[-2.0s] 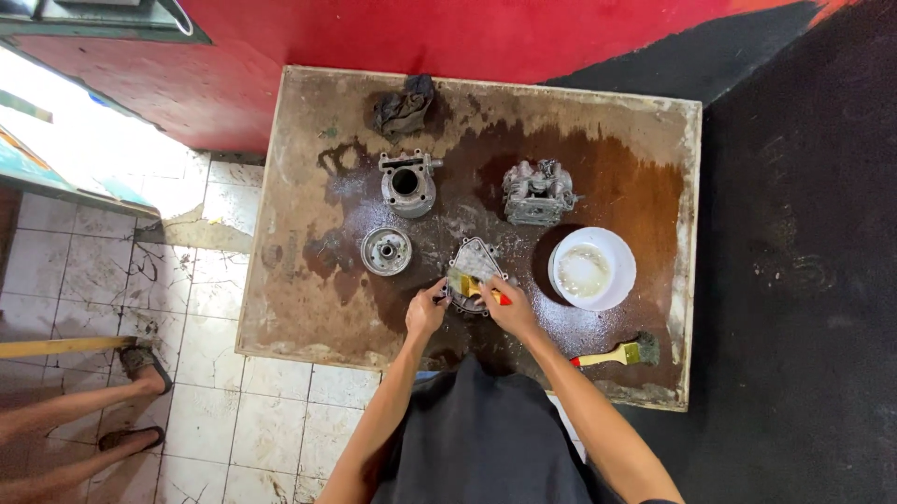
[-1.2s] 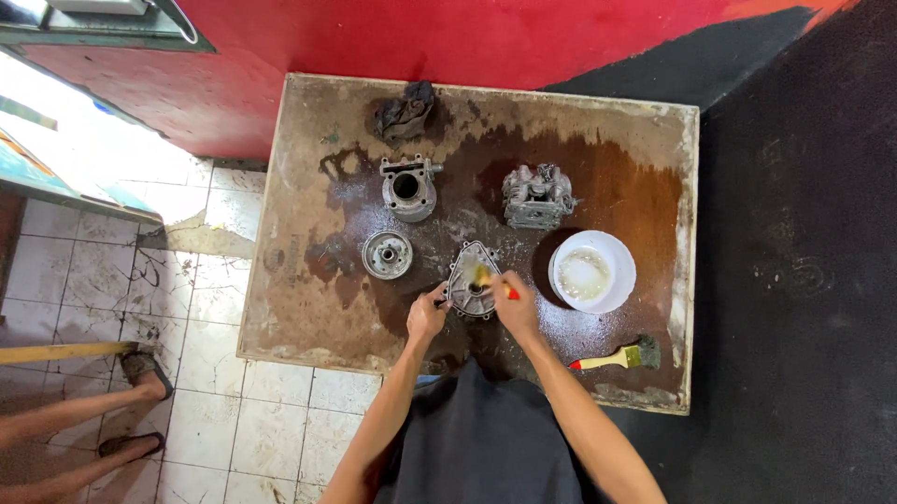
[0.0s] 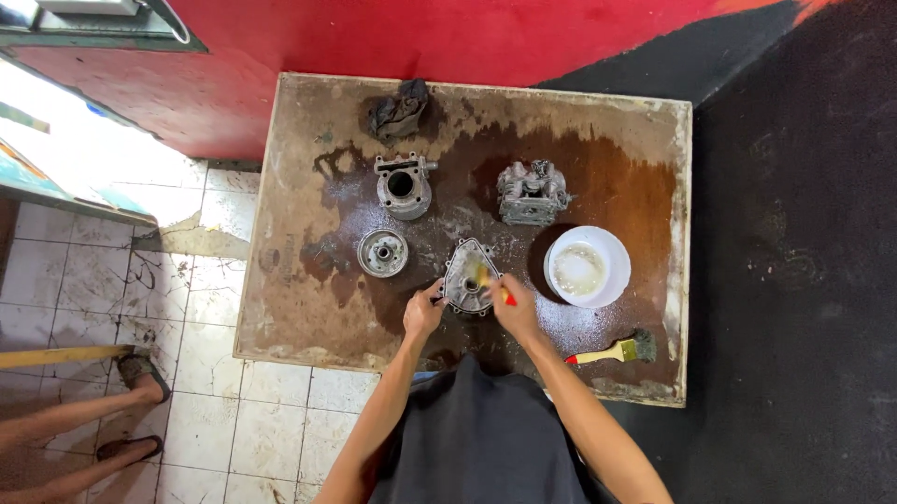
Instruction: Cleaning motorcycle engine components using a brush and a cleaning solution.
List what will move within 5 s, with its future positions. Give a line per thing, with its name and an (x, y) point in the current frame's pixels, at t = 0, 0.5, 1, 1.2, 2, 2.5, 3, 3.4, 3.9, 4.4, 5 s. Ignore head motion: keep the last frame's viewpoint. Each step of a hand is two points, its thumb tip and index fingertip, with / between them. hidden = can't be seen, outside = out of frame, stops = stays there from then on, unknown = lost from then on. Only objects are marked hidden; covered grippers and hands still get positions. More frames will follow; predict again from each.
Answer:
yellow paintbrush with red-tipped handle: (495, 286) (485, 298) (510, 281) (492, 300) (496, 306) (499, 292) (497, 296) (492, 312) (610, 298) (551, 284) (504, 286)
right hand: (492, 286)/(489, 292) (485, 296)/(483, 298) (511, 277)/(508, 284) (491, 297)/(492, 305) (495, 308)/(495, 316) (500, 288)/(498, 297) (498, 299)/(499, 306) (490, 314)/(491, 322) (624, 292)/(619, 299) (564, 284)/(561, 288) (503, 295)/(502, 299)

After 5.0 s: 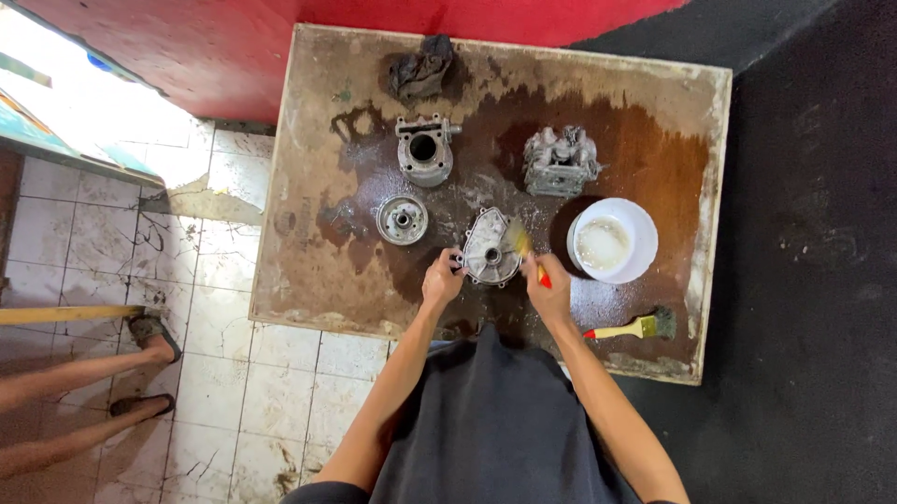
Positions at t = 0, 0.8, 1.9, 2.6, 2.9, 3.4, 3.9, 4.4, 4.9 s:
yellow paintbrush with red-tipped handle: (528, 253) (509, 287) (523, 274) (526, 272) (539, 261) (527, 268) (520, 278) (537, 269) (521, 289)
right hand: (528, 262)/(527, 266) (507, 290)/(506, 291) (525, 273)/(524, 281) (527, 274)/(526, 281) (543, 261)/(540, 270) (527, 270)/(525, 278) (520, 284)/(516, 284) (539, 272)/(537, 276) (524, 290)/(525, 292)

